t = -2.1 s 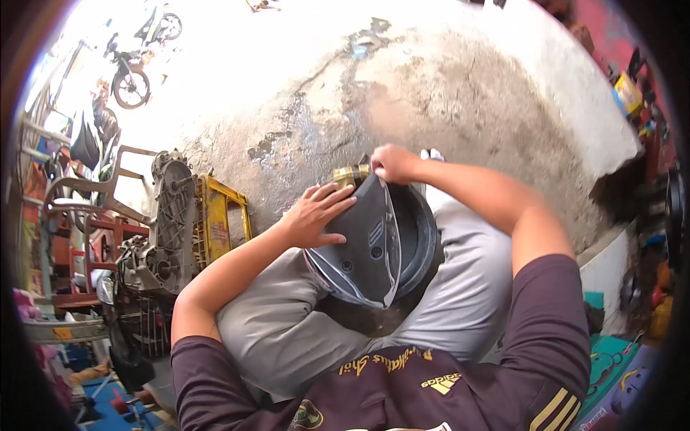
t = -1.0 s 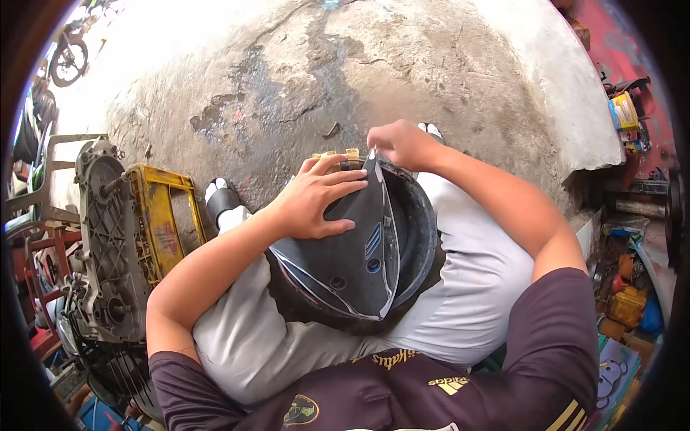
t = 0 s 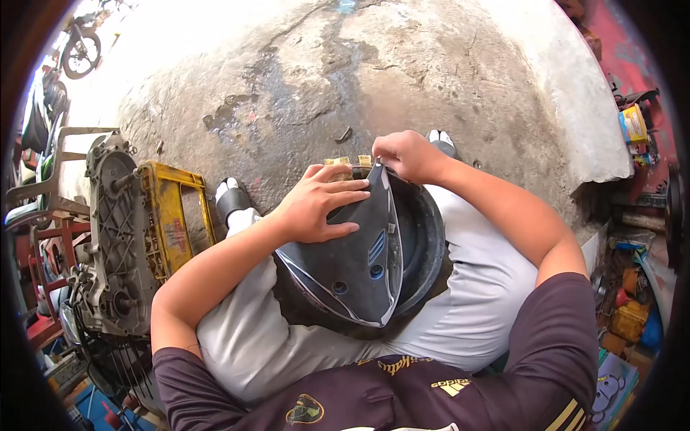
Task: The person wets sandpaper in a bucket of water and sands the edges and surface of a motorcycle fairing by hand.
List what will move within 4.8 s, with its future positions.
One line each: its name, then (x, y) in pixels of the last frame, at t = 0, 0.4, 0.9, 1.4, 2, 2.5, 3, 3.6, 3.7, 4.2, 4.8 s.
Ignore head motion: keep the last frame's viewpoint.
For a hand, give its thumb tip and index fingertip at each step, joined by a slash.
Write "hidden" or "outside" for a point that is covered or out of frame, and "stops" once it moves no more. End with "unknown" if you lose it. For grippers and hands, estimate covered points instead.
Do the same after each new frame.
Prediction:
dark grey motorcycle fairing: (349, 252) (352, 266) (361, 275) (364, 278) (362, 283) (357, 271) stops
left hand: (349, 227)/(368, 196) (357, 244)/(375, 222) (367, 271)/(385, 237) (369, 273)/(385, 237) (368, 277)/(386, 243) (347, 272)/(379, 240) (370, 258)/(376, 232) (371, 250)/(375, 230) (373, 249)/(376, 229) stops

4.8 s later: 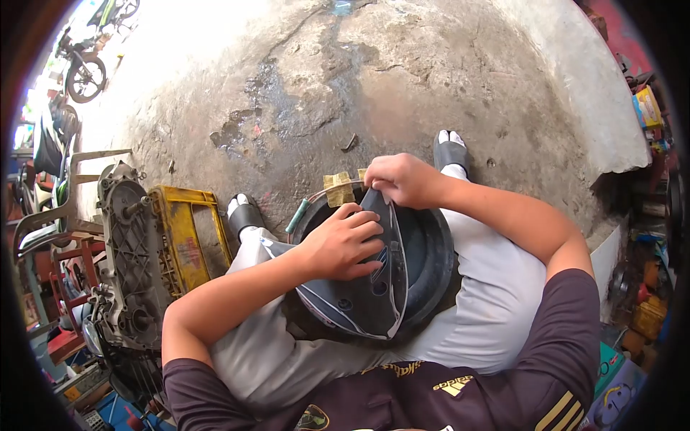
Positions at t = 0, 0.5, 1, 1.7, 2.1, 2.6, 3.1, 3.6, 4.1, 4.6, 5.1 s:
small piece of sandpaper: (371, 185) (372, 185) (375, 175) (368, 185) (375, 179) (371, 187) (375, 178) (379, 172) (376, 178) (370, 189) (375, 177)

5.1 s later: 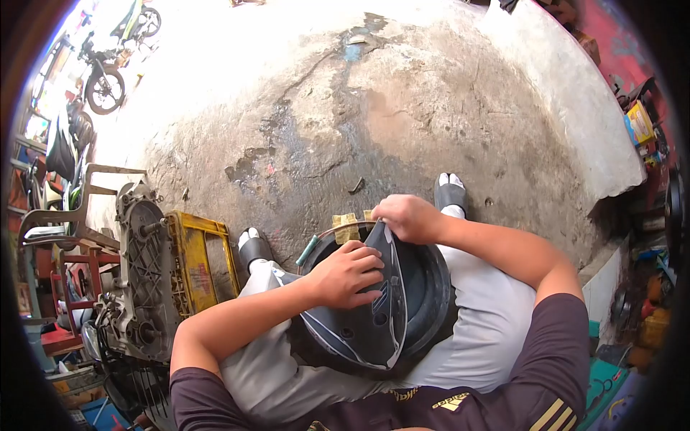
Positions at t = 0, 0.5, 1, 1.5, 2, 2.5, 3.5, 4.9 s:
dark grey motorcycle fairing: (360, 317) (361, 321) (361, 321) (362, 321) (365, 331) (366, 333) (370, 333) (369, 327)
small piece of sandpaper: (378, 218) (420, 180) (467, 276) (409, 254) (376, 228) stops
left hand: (379, 295)/(378, 280) (376, 296)/(380, 283) (372, 290)/(374, 279) (363, 275)/(356, 265) (368, 285)/(351, 263) (368, 288)/(351, 267) (367, 297)/(358, 280) (370, 297)/(361, 280)
right hand: (386, 220)/(378, 216) (427, 184)/(417, 179) (468, 281)/(465, 275) (411, 260)/(411, 255) (378, 228)/(376, 226) (379, 228)/(375, 226) stops

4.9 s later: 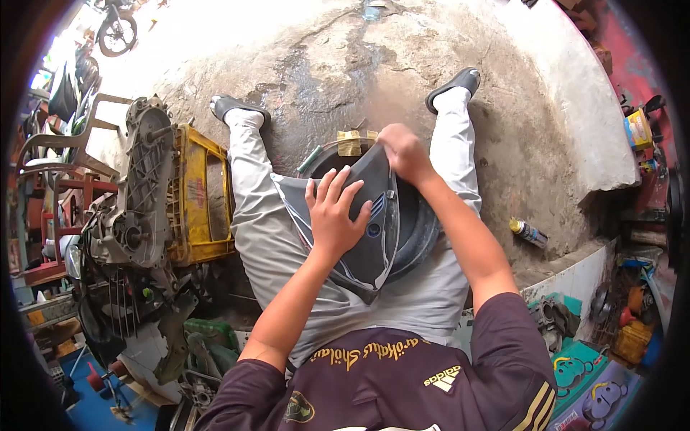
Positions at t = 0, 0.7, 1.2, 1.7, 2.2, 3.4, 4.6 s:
dark grey motorcycle fairing: (362, 235) (363, 244) (359, 244) (362, 235) (362, 236) (361, 203) (360, 237)
small piece of sandpaper: (381, 140) (366, 156) (366, 159) (387, 141) (378, 145) (381, 137) (378, 146)
right hand: (385, 144)/(381, 139) (372, 156)/(368, 155) (369, 164)/(365, 160) (390, 151)/(386, 147) (381, 153)/(376, 150) (386, 144)/(382, 137) (381, 146)/(378, 143)

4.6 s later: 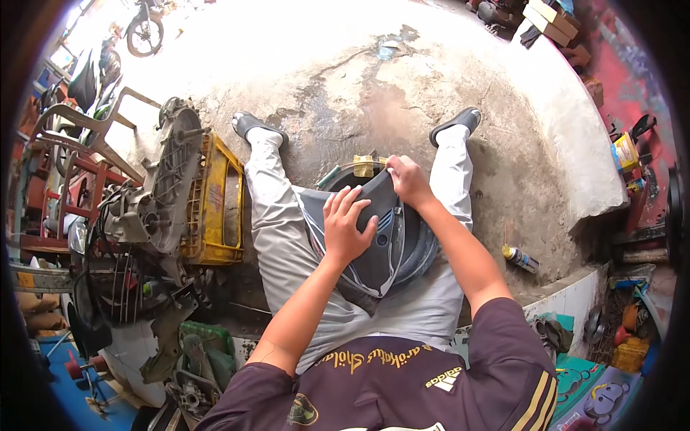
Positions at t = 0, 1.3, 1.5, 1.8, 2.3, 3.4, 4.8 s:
dark grey motorcycle fairing: (371, 244) (371, 225) (371, 223) (367, 225) hidden (370, 221) (369, 222)

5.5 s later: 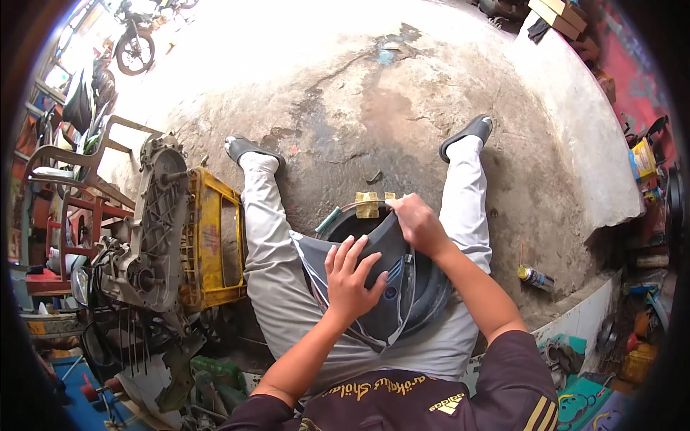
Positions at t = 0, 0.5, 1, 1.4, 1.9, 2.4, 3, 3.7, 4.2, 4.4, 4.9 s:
dark grey motorcycle fairing: (374, 276) (374, 275) (376, 275) (375, 276) (377, 288) (376, 290) (371, 287) stops
small piece of sandpaper: (391, 205) (399, 207) (404, 202) (394, 209) (403, 203) (400, 200) (400, 195) (396, 203) (393, 203) (397, 198) (401, 193)
right hand: (399, 214)/(390, 204) (406, 218)/(396, 209) (409, 210)/(402, 203) (400, 218)/(392, 215) (410, 213)/(401, 204) (403, 208)/(400, 201) (405, 204)/(397, 184) (400, 211)/(392, 193) (399, 207)/(391, 194) (403, 205)/(395, 194) (410, 202)/(399, 191)

